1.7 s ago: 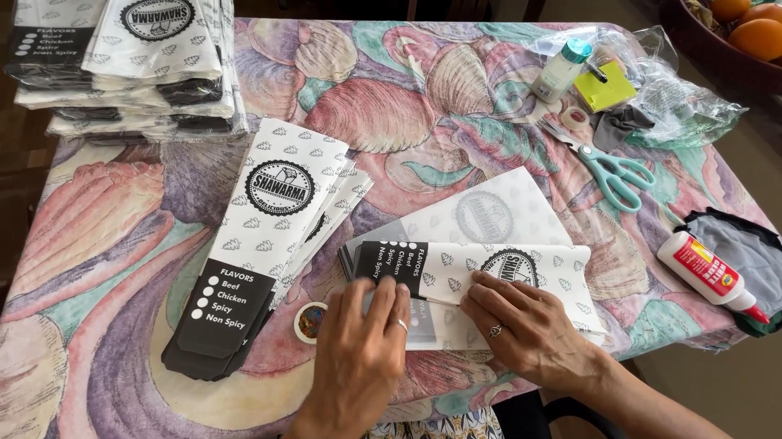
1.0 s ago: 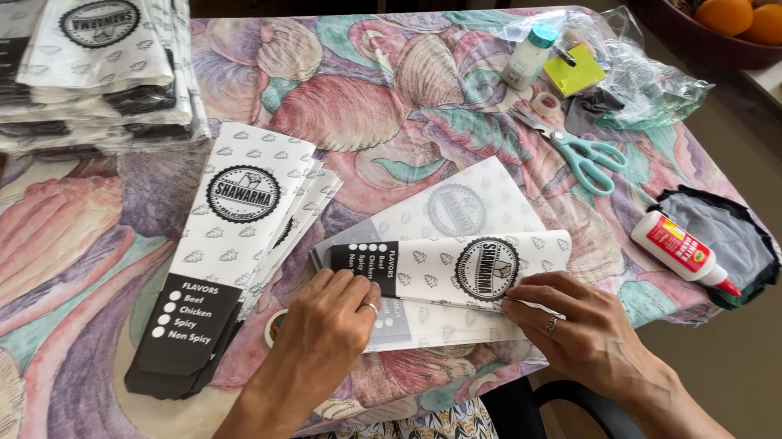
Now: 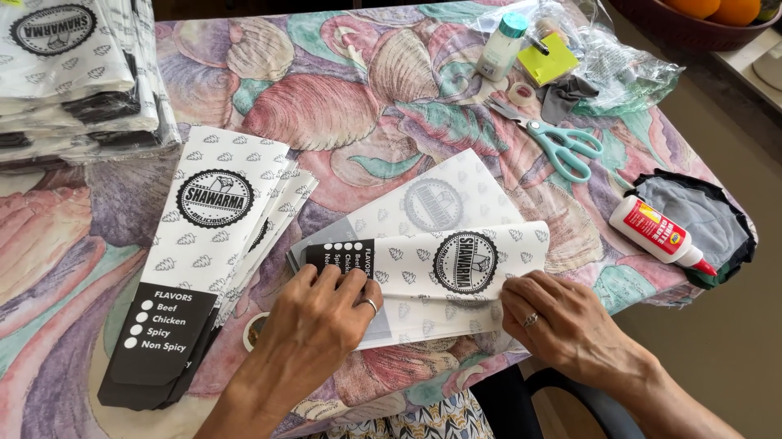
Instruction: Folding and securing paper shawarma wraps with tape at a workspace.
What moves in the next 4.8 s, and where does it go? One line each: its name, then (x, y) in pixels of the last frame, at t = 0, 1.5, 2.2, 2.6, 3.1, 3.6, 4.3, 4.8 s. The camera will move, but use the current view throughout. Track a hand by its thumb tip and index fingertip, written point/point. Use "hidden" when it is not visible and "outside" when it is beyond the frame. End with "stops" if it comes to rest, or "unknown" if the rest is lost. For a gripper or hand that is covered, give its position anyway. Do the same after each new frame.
left hand: (351, 291)/(363, 288) (450, 344)/(405, 286) (418, 331)/(442, 306) (448, 347)/(449, 300) (437, 349)/(445, 299) (442, 354)/(441, 293) (464, 366)/(442, 290) (444, 376)/(445, 294)
right hand: (497, 306)/(502, 295) (538, 316)/(490, 299) (257, 334)/(221, 354) (368, 273)/(345, 255) (414, 235)/(371, 244) (407, 263)/(389, 252) (466, 240)/(449, 230) (483, 234)/(468, 222)

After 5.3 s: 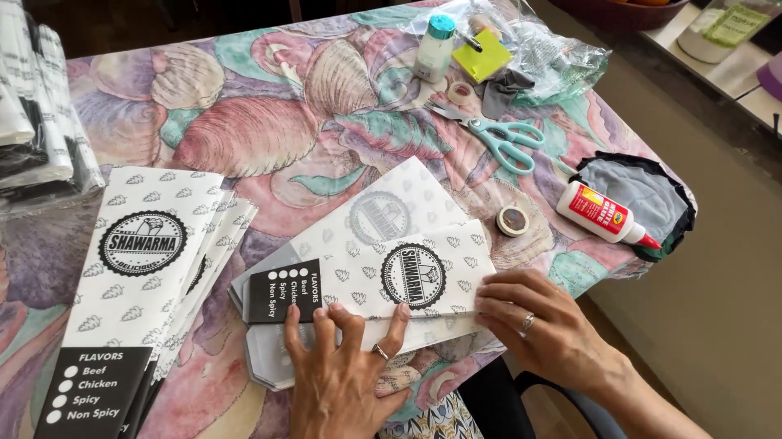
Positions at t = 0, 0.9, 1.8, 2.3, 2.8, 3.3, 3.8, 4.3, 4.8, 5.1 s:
folded shawarma paper wrapper: (374, 280) (375, 279) (367, 297) (370, 295) (361, 294) (128, 302) (143, 298) (128, 299) stops
small round jar: (512, 221) (485, 205) hidden hidden (508, 219) (513, 214) stops
left hand: (412, 398)/(401, 306) (417, 394)/(414, 303) (390, 351)/(410, 311) (437, 375)/(422, 311) (339, 315)/(408, 309) (136, 319)/(99, 313) (185, 359)/(108, 307) (220, 327)/(123, 270) (311, 386)/(270, 323) (305, 384)/(268, 340)
right hand: (475, 323)/(475, 307) (472, 223)/(470, 196) (325, 285)/(322, 283) (454, 256)/(434, 240) (510, 232)/(504, 214) (510, 227)/(505, 209) (508, 223)/(512, 195) (510, 220)/(521, 196) (487, 344)/(470, 271) (479, 340)/(471, 284)

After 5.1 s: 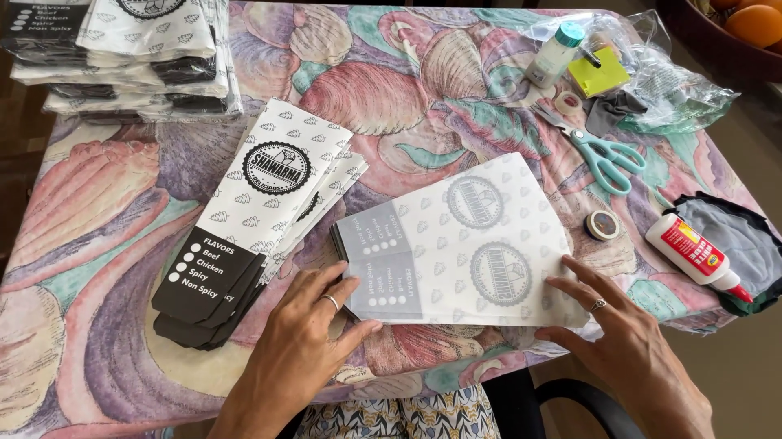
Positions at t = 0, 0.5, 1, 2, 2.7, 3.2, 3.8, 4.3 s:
left hand: (375, 327)/(354, 278) (376, 329)/(352, 264) (373, 328)/(351, 260) (372, 328)/(347, 257) (382, 330)/(354, 280) (377, 324)/(356, 282) stops
right hand: (542, 336)/(548, 281) (551, 329)/(570, 274) (551, 332)/(573, 278) (552, 333)/(571, 268) (555, 336)/(571, 296) (568, 332)/(577, 311) (569, 326)/(578, 316) (517, 325)/(518, 309)

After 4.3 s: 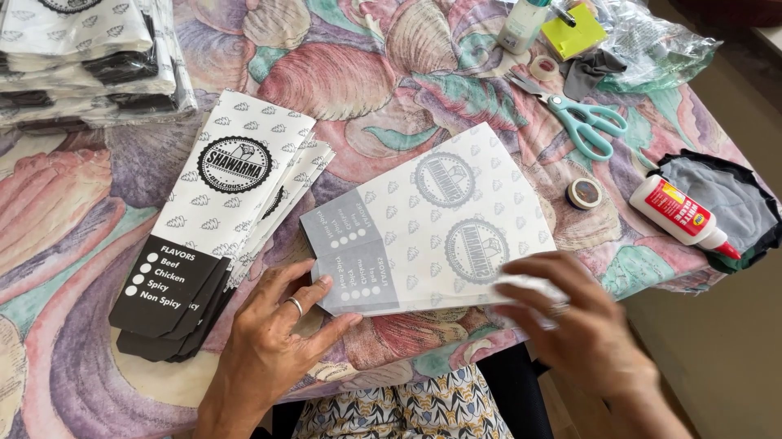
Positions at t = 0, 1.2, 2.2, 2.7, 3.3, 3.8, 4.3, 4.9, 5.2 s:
left hand: (350, 324)/(330, 281) (351, 328)/(331, 285) (361, 327)/(342, 293) (352, 311)/(351, 300) (351, 318)/(351, 292) (351, 308)/(350, 298) (350, 315)/(341, 304) (348, 290)/(332, 299) (347, 290)/(325, 304)
right hand: (495, 310)/(495, 293) (432, 311)/(431, 304) (434, 298)/(438, 300) (462, 289)/(441, 301) (428, 292)/(431, 296) (409, 301)/(405, 302) (410, 299)/(405, 300) (398, 284)/(406, 287) (396, 281)/(405, 290)

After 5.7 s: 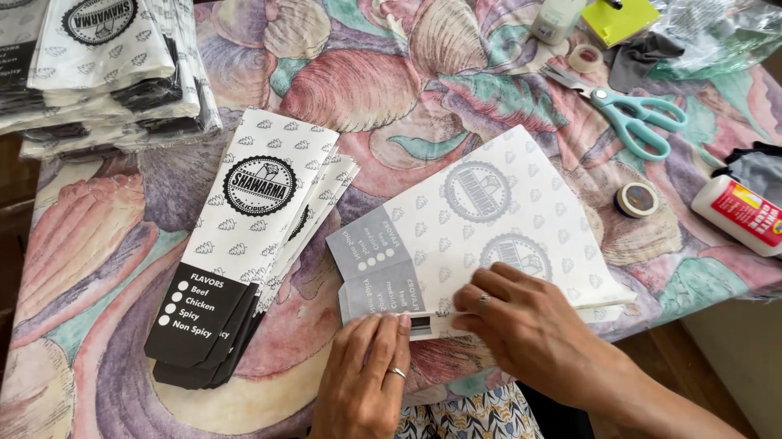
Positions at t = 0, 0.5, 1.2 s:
left hand: (406, 340)/(405, 318) (456, 366)/(451, 315) (491, 380)/(476, 310)
right hand: (451, 318)/(461, 318) (500, 311)/(503, 305) (547, 307)/(550, 307)

